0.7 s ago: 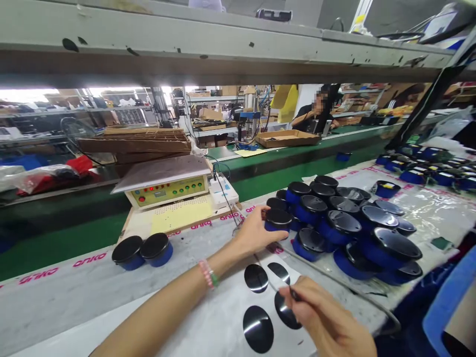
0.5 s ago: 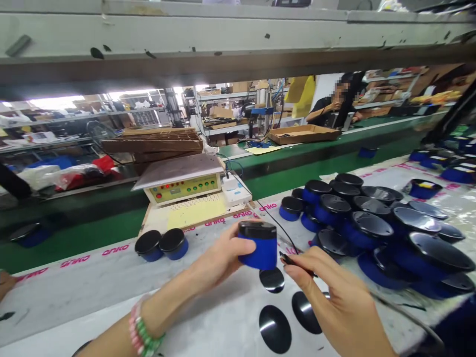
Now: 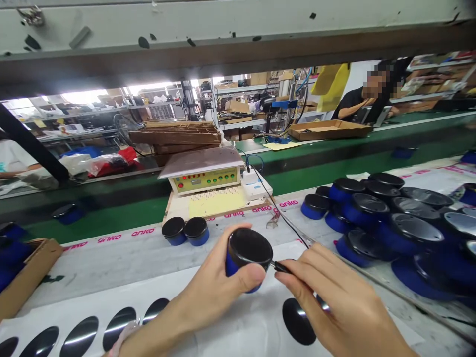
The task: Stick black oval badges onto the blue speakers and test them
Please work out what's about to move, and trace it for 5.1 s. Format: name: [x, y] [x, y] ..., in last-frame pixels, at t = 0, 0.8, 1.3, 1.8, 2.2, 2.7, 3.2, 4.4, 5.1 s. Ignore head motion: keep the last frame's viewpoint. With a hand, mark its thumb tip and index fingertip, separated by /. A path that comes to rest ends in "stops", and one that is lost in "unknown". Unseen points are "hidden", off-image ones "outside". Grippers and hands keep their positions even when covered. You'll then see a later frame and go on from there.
black test cable with plug: [280, 267] [292, 284] [325, 287] [358, 288] [300, 254] [287, 272] [285, 252] [285, 233] [291, 252]
blue speaker with black top: [248, 258] [267, 284] [229, 225] [222, 229] stops
blue speaker with black top: [315, 206] [315, 206] [315, 206] [321, 201] [262, 249] [253, 270] [286, 293] [280, 268] [286, 285]
left hand: [259, 265]/[250, 228] [277, 311]/[292, 292] [239, 232]/[236, 216] [340, 208]/[323, 192] [249, 218]/[277, 230] [260, 257]/[262, 240] [284, 322]/[292, 317] [268, 269]/[286, 247] [298, 312]/[294, 262]
right hand: [288, 272]/[279, 275] [287, 292]/[272, 284] [328, 296]/[313, 287] [367, 293]/[340, 292] [308, 258]/[306, 278] [291, 274]/[297, 299] [297, 293]/[287, 298] [291, 290]/[285, 243] [309, 311]/[288, 266]

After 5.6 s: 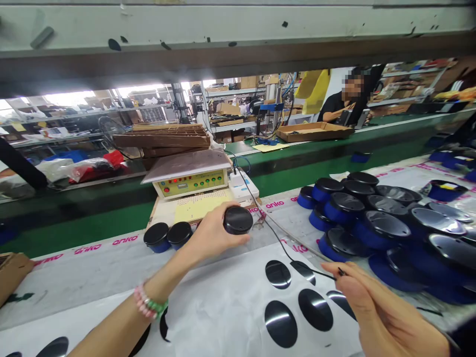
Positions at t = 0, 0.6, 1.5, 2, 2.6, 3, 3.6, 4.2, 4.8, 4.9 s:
black test cable with plug: [341, 273] [351, 316] [272, 283] [280, 271] [256, 246] [254, 241] [288, 285] [330, 299] [300, 269] [294, 275]
blue speaker with black top: [237, 222] [222, 221] stops
blue speaker with black top: [338, 245] [349, 245] [243, 264] [256, 280] [281, 301] [264, 288] [266, 264] [243, 213] stops
blue speaker with black top: [341, 207] [341, 207] [341, 207] [341, 207] [341, 207] [341, 207] [341, 207] [352, 206] [278, 262] [267, 262]
left hand: [247, 233]/[240, 208] [377, 272]/[348, 228] [258, 276]/[250, 238] [280, 323]/[249, 243] [263, 305]/[312, 331] [260, 303]/[289, 321] [267, 277]/[274, 239] [362, 220]/[346, 188] [261, 220]/[279, 226] [252, 227]/[266, 221]
right hand: [334, 283]/[322, 268] [363, 329]/[333, 310] [279, 289]/[310, 327] [279, 291]/[290, 317] [284, 295]/[275, 300] [280, 307]/[272, 312] [294, 292]/[291, 303] [342, 309]/[341, 321] [307, 276]/[315, 310] [301, 284]/[313, 323]

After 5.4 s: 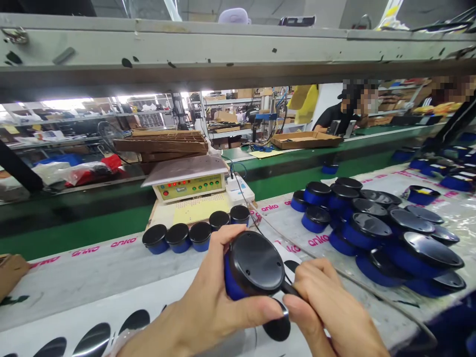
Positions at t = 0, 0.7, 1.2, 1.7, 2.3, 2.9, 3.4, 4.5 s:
black test cable with plug: [289, 289] [257, 242] [291, 268] [224, 249] [175, 234] [165, 239] [169, 209] [182, 268]
blue speaker with black top: [155, 239] [155, 239] [155, 239] [151, 243] [146, 247] [145, 247] [92, 248] [59, 282]
blue speaker with black top: [178, 237] [178, 237] [178, 237] [178, 237] [171, 237] [153, 244] [131, 252] [172, 242]
blue speaker with black top: [201, 235] [201, 235] [201, 235] [201, 235] [201, 235] [201, 235] [201, 235] [186, 270]
blue speaker with black top: [253, 266] [255, 274] [234, 253] [236, 237] stops
left hand: [274, 309]/[246, 229] [255, 284]/[271, 292] [243, 270]/[242, 231] [192, 242]/[180, 212] [155, 249]/[147, 231] [155, 249]/[147, 229] [113, 249]/[90, 223] [178, 247]/[175, 220]
right hand: [289, 291]/[296, 320] [275, 290]/[268, 296] [298, 286]/[290, 276] unknown

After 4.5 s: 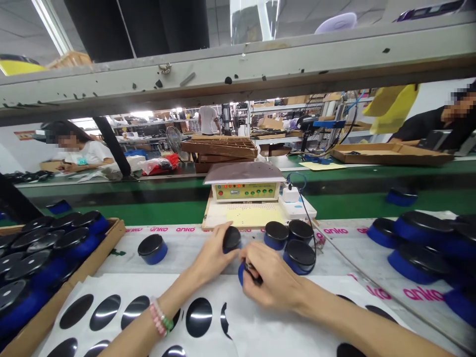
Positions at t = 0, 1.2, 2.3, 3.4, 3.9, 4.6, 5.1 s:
black test cable with plug: [251, 270] [361, 271] [360, 255] [354, 308] [402, 312] [420, 247] [356, 296]
blue speaker with black top: [231, 240] [175, 240] stops
blue speaker with black top: [248, 273] [257, 232] stops
blue speaker with black top: [426, 227] [426, 227] [314, 251] [336, 294] [266, 260] [280, 248] [280, 248]
blue speaker with black top: [424, 261] [424, 261] [424, 261] [424, 261] [424, 261] [362, 253] [305, 285]
left hand: [237, 246]/[235, 220] [287, 230]/[278, 222] [321, 235]/[318, 228] [320, 304]/[344, 299] [271, 272]/[273, 243] [306, 246]/[324, 253] [303, 262]/[309, 260]
right hand: [248, 268]/[254, 271] [370, 270]/[368, 286] [379, 263]/[375, 284] [355, 315]/[340, 313] [420, 312]/[410, 333] [377, 249]/[380, 241] [379, 299]/[373, 321]

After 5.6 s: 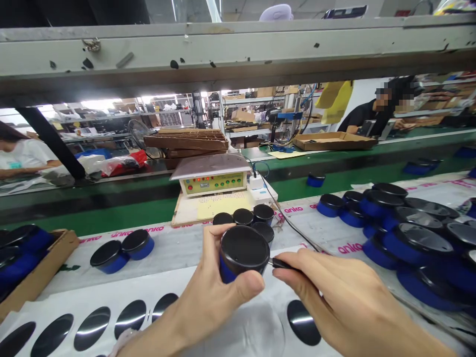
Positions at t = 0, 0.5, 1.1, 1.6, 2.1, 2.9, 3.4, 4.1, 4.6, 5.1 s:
black test cable with plug: [279, 263] [280, 248] [274, 289] [318, 150] [307, 153] [252, 241] [270, 257] [268, 278] [273, 227] [279, 226]
blue speaker with black top: [244, 255] [263, 280] [247, 281] [213, 246] stops
blue speaker with black top: [315, 179] [315, 179] [315, 179] [315, 179] [285, 153] [218, 239] [234, 259] [240, 279] [195, 232] [190, 231]
left hand: [259, 279]/[237, 232] [268, 301]/[275, 288] [260, 312]/[251, 250] [220, 256]/[211, 223] [202, 223]/[204, 218] [213, 217]/[229, 216] [262, 298]/[244, 235] [251, 304]/[253, 248] [208, 229]/[205, 216] [255, 255]/[246, 227]
right hand: [288, 271]/[278, 273] [277, 271]/[274, 284] [272, 291]/[270, 303] [303, 156]/[310, 160] [283, 152]/[291, 152] [255, 244]/[266, 265] [267, 258]/[260, 268] [268, 282]/[277, 300] [261, 238]/[274, 236] [271, 239]/[283, 234]

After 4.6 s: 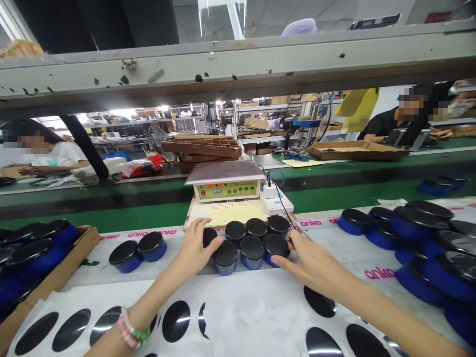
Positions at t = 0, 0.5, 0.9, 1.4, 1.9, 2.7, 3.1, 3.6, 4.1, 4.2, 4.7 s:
black test cable with plug: [290, 241] [297, 240] [257, 215] [257, 206] [254, 198] [248, 243] [244, 225] [237, 224] [222, 246] [220, 245] [230, 246]
blue speaker with black top: [235, 233] [235, 233] [238, 230] [237, 233] [237, 233] [237, 233] [237, 233] [240, 234] [245, 226] stops
blue speaker with black top: [256, 229] [256, 229] [255, 227] [252, 216] [239, 218] [142, 272] [132, 272] stops
blue speaker with black top: [277, 248] [291, 248] [289, 252] stops
blue speaker with black top: [252, 252] [259, 252] [260, 256] [260, 256] [260, 256] [250, 253] [263, 238] stops
blue speaker with black top: [225, 257] [225, 257] [225, 257] [225, 257] [225, 257] [225, 257] [225, 257] [225, 257] [216, 259] [215, 259] [226, 257]
blue speaker with black top: [209, 239] [204, 237] [204, 237] [204, 237] [204, 237] [204, 237] [204, 237] [206, 241] [216, 230] stops
left hand: [222, 237]/[219, 223] [270, 269]/[260, 238] [242, 240]/[246, 219] [251, 239]/[238, 204] [252, 235]/[247, 196] [161, 266]/[157, 245] outside/[278, 322] [212, 260]/[219, 229] [204, 242]/[211, 219] [205, 256]/[208, 227] [214, 250]/[219, 226]
right hand: [276, 252]/[291, 251] [287, 253]/[301, 250] [258, 228]/[259, 225] [251, 220]/[257, 213] [244, 210]/[256, 210] [257, 260]/[252, 251] [252, 245]/[244, 236] [243, 241]/[239, 233] [220, 265]/[225, 254] [217, 265]/[221, 255] [227, 259]/[233, 252]

